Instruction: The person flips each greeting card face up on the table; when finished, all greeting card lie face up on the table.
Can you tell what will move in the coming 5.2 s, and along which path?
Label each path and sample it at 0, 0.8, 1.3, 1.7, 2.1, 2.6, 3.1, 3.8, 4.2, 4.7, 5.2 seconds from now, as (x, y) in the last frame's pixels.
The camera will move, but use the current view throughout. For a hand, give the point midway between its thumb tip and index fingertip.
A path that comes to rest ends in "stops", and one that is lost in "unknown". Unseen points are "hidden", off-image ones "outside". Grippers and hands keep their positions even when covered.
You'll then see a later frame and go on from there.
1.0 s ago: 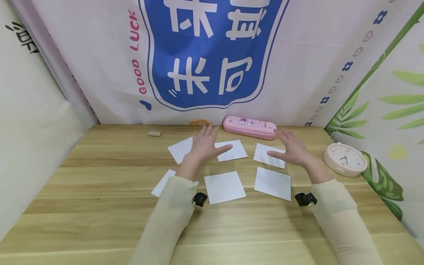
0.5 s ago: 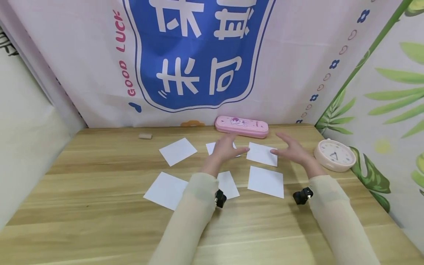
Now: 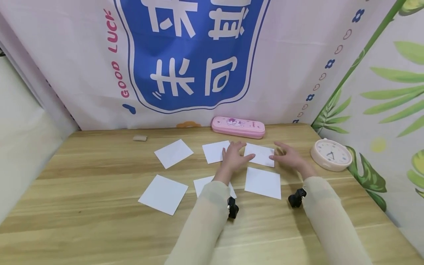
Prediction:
greeting card with plum blossom print: (259, 155) (259, 155) (258, 154) (259, 154) (258, 154) (257, 152) (258, 153) (255, 149) stops
left hand: (244, 148) (240, 156) (240, 157) (239, 155) (239, 156) (238, 156) (238, 153) (234, 150) (232, 148) (233, 147) (236, 149)

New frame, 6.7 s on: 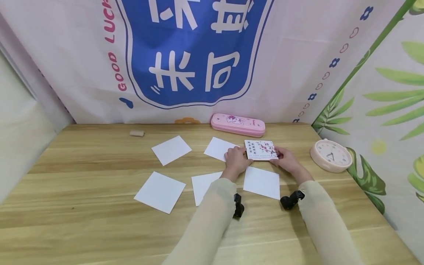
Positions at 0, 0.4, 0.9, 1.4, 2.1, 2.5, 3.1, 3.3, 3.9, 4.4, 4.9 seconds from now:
left hand: (243, 154) (243, 154) (243, 155) (243, 154) (226, 136) (203, 137) (195, 150) (198, 153) stops
right hand: (266, 153) (266, 154) (266, 154) (265, 154) (246, 141) (229, 144) (218, 156) (217, 157) (222, 161) stops

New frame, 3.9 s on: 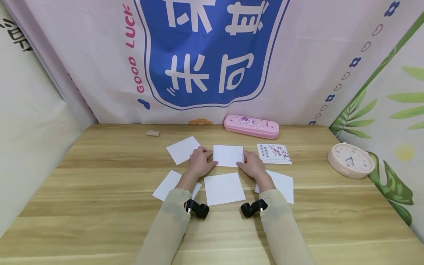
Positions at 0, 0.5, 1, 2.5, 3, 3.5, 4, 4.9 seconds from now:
greeting card with red text 老师您辛苦了: (228, 156) (228, 156) (228, 156) (227, 151) (227, 149) (227, 146) (227, 147) (226, 150)
left hand: (209, 156) (211, 157) (210, 157) (205, 148) (206, 146) (205, 146) (205, 147) (209, 158)
right hand: (234, 162) (233, 159) (233, 159) (237, 150) (237, 146) (237, 147) (236, 147) (230, 153)

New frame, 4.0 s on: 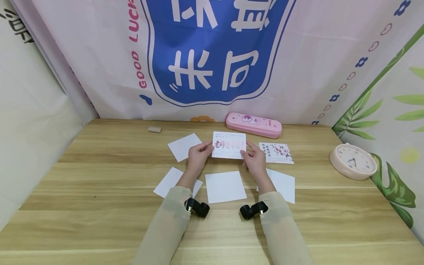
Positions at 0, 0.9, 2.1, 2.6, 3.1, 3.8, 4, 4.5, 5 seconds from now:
greeting card with red text 桃李满天下: (185, 147) (185, 147) (185, 147) (185, 147) (185, 147) (186, 147) (186, 148) (181, 153) (179, 154)
left hand: (207, 145) (211, 156) (212, 153) (209, 150) (186, 138) (170, 149) (170, 153) (166, 156) (163, 155)
right hand: (238, 145) (232, 152) (233, 153) (231, 147) (219, 134) (195, 145) (192, 149) (187, 154) (186, 160)

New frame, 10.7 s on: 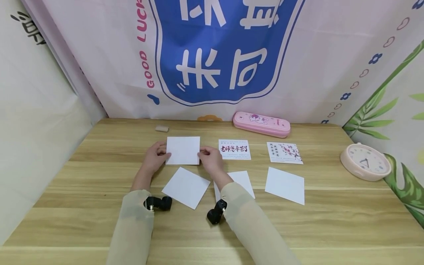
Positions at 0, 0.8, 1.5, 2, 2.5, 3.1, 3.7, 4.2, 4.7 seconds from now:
left hand: (164, 148) (162, 144) (164, 144) (171, 150) (172, 155) (170, 156) stops

